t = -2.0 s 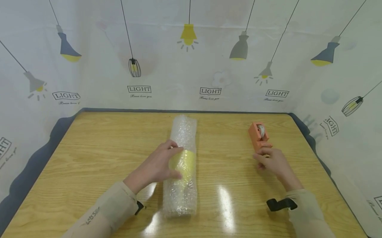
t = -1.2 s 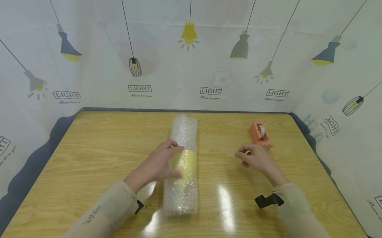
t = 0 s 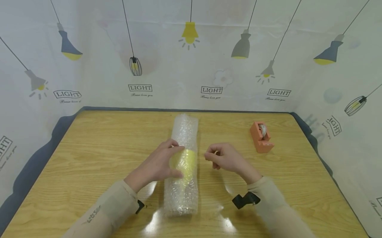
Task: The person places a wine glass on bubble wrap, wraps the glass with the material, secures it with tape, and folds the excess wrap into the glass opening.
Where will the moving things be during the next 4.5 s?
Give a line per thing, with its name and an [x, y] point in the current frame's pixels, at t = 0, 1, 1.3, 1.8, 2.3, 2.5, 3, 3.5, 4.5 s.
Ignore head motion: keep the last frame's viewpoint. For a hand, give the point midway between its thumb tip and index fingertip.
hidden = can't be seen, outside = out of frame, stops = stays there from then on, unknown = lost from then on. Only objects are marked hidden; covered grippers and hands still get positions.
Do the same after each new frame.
piece of clear tape: [207, 155] [186, 156] [187, 156] [185, 157] hidden hidden hidden hidden hidden
right hand: [205, 156] [188, 158] [189, 158] [187, 159] [188, 159] [189, 159] [192, 158] [194, 160] [195, 161]

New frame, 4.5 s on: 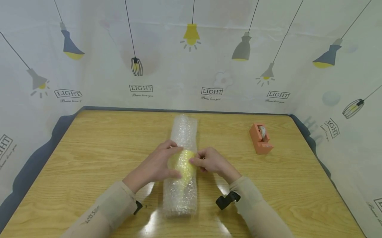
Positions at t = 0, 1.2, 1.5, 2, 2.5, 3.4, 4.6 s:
yellow wine glass in bubble wrap: [182, 165] [182, 165] [181, 165] [180, 165] [180, 165] [186, 151] [191, 137]
left hand: [184, 159] [184, 152] [182, 151] [174, 151] [176, 156] [183, 144] [187, 133]
right hand: [195, 161] [194, 161] [193, 160] [192, 159] [189, 159] [194, 145] [199, 132]

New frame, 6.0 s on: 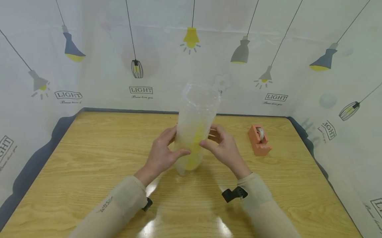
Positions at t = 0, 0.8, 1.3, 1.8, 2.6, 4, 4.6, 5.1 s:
left hand: [188, 138] [186, 134] [186, 130] stops
right hand: [202, 134] [198, 126] [198, 127] [203, 128] [197, 131] stops

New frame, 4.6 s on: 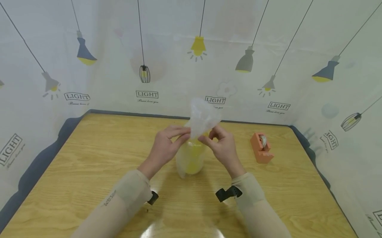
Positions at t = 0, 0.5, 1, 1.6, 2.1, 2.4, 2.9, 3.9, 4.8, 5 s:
yellow wine glass in bubble wrap: [195, 141] [195, 142] [194, 142] [195, 142] [194, 143] [194, 144] [193, 146] [193, 150] stops
left hand: [192, 133] [192, 133] [191, 129] [193, 132] [192, 132] [192, 134] [192, 135] [192, 143] stops
right hand: [201, 131] [201, 133] [200, 131] [201, 130] [205, 125] [205, 126] [198, 131] [198, 138] [202, 140] [201, 135]

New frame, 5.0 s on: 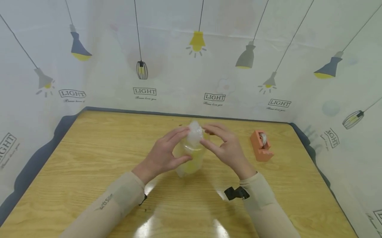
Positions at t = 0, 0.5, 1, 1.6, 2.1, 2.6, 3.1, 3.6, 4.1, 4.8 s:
left hand: [192, 144] [192, 145] [192, 146] [194, 151] [193, 150] [194, 151] [193, 153] [192, 153] [195, 153] [189, 142]

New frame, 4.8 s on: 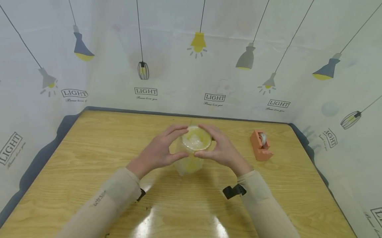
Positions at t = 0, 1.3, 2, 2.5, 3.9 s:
yellow wine glass in bubble wrap: [192, 151] [191, 151] [192, 159] [192, 156] [195, 149]
right hand: [197, 138] [203, 137] [203, 137] [203, 137] [208, 139]

